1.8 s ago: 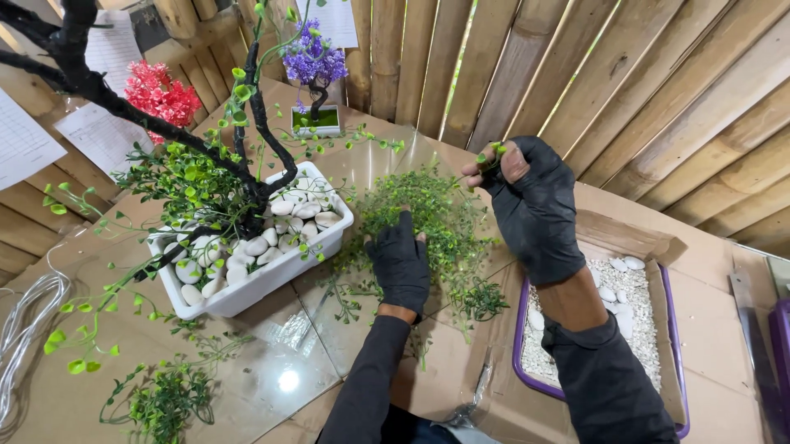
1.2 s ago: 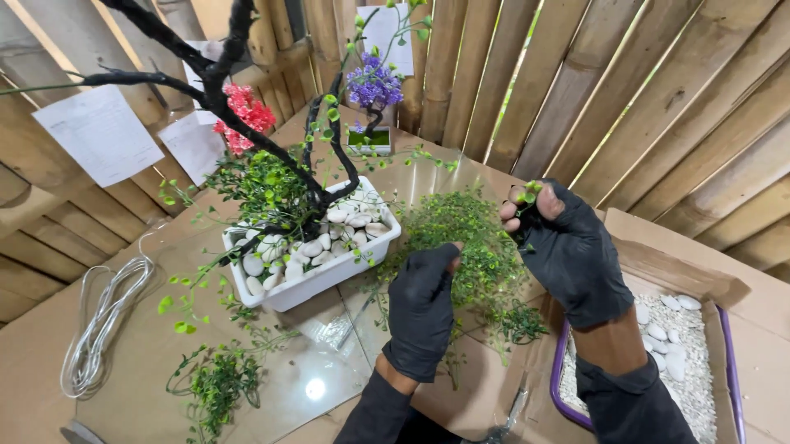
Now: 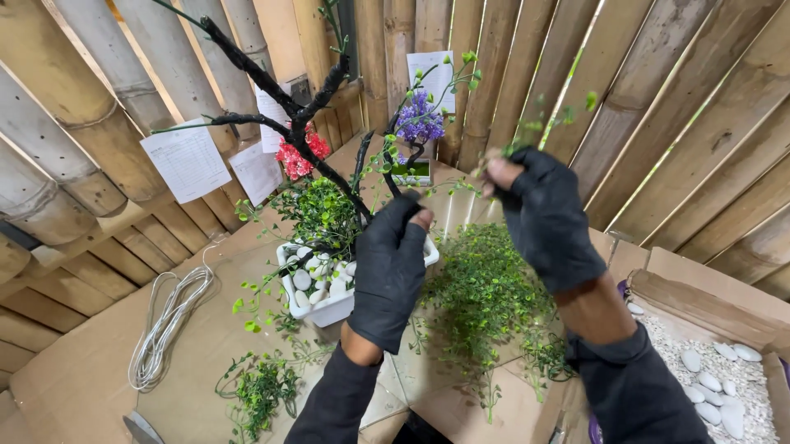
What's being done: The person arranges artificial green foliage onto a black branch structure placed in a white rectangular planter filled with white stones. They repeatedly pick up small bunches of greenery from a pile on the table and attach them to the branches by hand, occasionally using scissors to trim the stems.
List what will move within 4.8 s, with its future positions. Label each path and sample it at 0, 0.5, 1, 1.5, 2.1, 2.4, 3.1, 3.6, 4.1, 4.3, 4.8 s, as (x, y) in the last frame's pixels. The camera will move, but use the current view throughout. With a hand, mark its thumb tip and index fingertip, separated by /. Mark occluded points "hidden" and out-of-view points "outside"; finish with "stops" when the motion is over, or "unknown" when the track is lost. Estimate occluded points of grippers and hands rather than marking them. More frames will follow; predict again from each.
green leafy sprig: (537, 131) (441, 102) (432, 95) (430, 97) (434, 98) (441, 100) (445, 101) (446, 103) (444, 102) (442, 98) (443, 86)
left hand: (424, 211)/(425, 199) (389, 163)/(373, 138) (380, 158)/(367, 136) (384, 155)/(366, 131) (385, 155)/(368, 129) (386, 157)/(367, 131) (387, 160)/(366, 134) (391, 161)/(369, 135) (393, 160)/(373, 139) stops
right hand: (485, 161)/(489, 169) (425, 122)/(424, 123) (404, 127)/(401, 129) (403, 125)/(397, 128) (389, 143)/(390, 141) (387, 142)/(387, 141) (397, 144)/(395, 145) (399, 147)/(397, 148) (395, 147)/(395, 146) (395, 143)/(393, 145) (509, 121)/(502, 116)

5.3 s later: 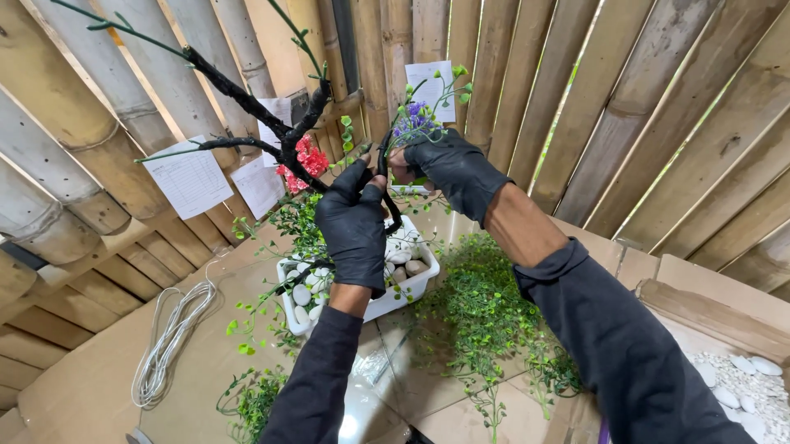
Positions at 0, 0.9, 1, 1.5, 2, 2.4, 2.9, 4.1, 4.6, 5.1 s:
left hand: (380, 178)/(365, 158) (386, 179)/(367, 157) (386, 179)/(366, 157) (386, 190)/(378, 172) (404, 310)/(401, 281) (385, 396)/(386, 386) (374, 403)/(374, 393) (379, 407)/(386, 401) stops
right hand: (396, 157)/(395, 160) (393, 160)/(393, 161) (393, 161)/(393, 163) (411, 146)/(411, 150) (538, 229)/(526, 234) (532, 270)/(534, 265) (516, 286)/(521, 295) (557, 295)/(551, 273) (560, 289)/(565, 286) (573, 285)/(569, 264)

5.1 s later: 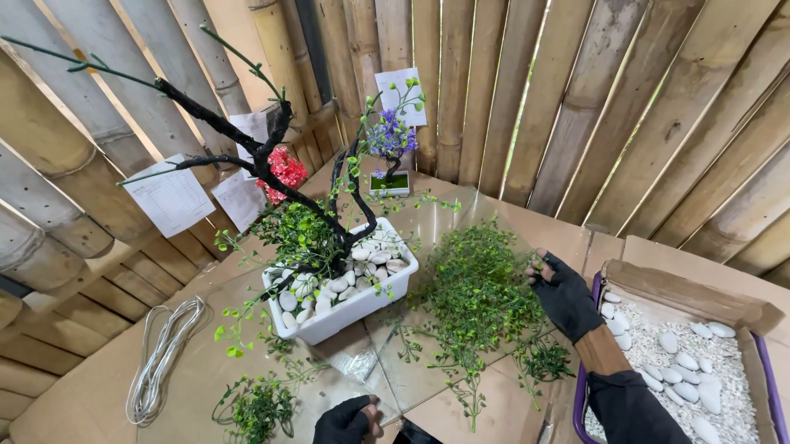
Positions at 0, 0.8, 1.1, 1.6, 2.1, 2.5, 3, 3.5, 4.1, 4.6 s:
green leafy sprig: (531, 265) (581, 232) (537, 252) (489, 379) (482, 341) (534, 414) (511, 346) (526, 337) (563, 117) (474, 57)
left hand: (370, 404)/(376, 399) (373, 405)/(379, 401) (407, 386)/(387, 342) (425, 351)/(430, 316) (429, 384)/(429, 360) (468, 425)/outside (464, 397)/(469, 398) (456, 370)/(462, 353) (400, 182)/(385, 130) (389, 100)/(385, 88)
right hand: (542, 268)/(538, 249) (578, 243)/(578, 225) (561, 272)/(551, 249) (527, 379)/(513, 358) outside/(533, 342) (467, 430)/(468, 409) (493, 365)/(486, 334) (461, 359)/(455, 347) (474, 136)/(464, 127) (405, 78)/(413, 64)

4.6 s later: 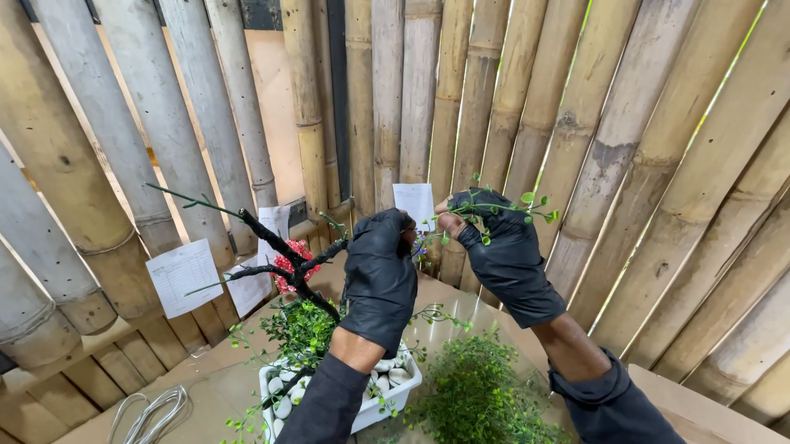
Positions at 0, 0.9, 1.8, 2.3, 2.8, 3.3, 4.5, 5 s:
green leafy sprig: (494, 210) (476, 206) (466, 224) (469, 208) (466, 207) (467, 213) (475, 218) (474, 225)
right hand: (434, 217)/(442, 207) (416, 223)/(426, 205) (422, 224)/(427, 214) (413, 223)/(417, 210) (412, 225)/(414, 217) (411, 228)/(414, 224) (425, 235)/(427, 224) (415, 234)/(424, 224)

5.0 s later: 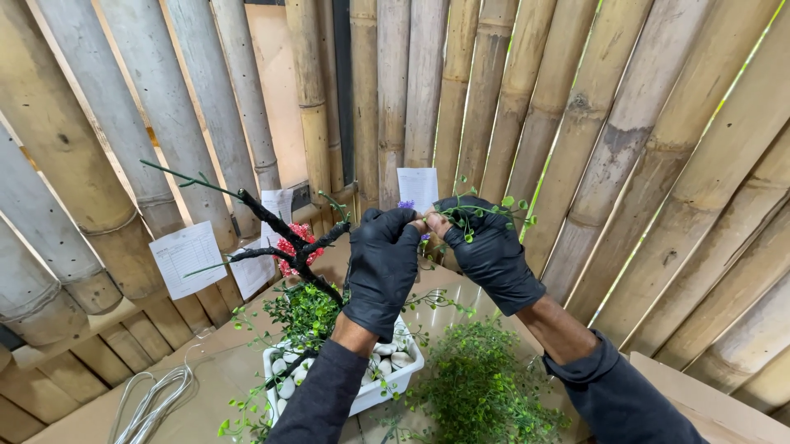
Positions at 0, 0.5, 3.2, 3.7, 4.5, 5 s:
green leafy sprig: (481, 212) (471, 317) (471, 317) (471, 317) (443, 298) (467, 232)
left hand: (421, 219)/(423, 214) (394, 247)/(392, 208) outside unknown
right hand: (421, 220)/(432, 210) (454, 252)/(465, 191) outside (515, 393)/(518, 380) (439, 296)/(422, 272) (453, 215)/(445, 197)

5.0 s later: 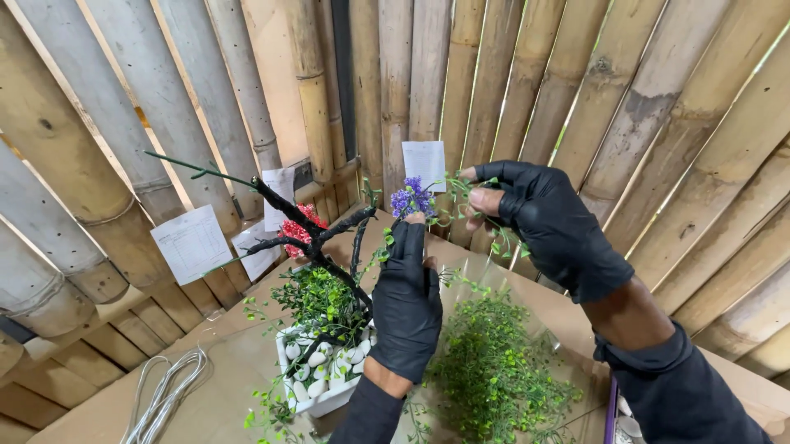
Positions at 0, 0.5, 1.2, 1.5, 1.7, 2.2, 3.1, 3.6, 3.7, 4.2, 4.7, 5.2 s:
green leafy sprig: (488, 216) (491, 174) (479, 225) (478, 204) (486, 192) (507, 241) stops
small thin green sprig: (414, 414) (414, 414) (414, 414) (414, 414) (414, 414) (414, 414) (414, 414) (414, 414) (399, 419) (397, 418) (359, 393) (300, 435)
left hand: (427, 260)/(417, 221) (432, 255)/(433, 229) (428, 249)/(411, 214) (427, 248)/(412, 212) (434, 252)/(418, 209) outside/(453, 436) outside unknown
right hand: (473, 198)/(463, 179) (481, 152)/(476, 139) (481, 222)/(466, 214) (479, 200)/(471, 186) (491, 193)/(490, 167) (614, 336)/(616, 317) (444, 443)/(448, 422) (417, 425)/(409, 407) (425, 420)/(417, 401) (468, 437)/(464, 420) outside (424, 420)/(405, 396)

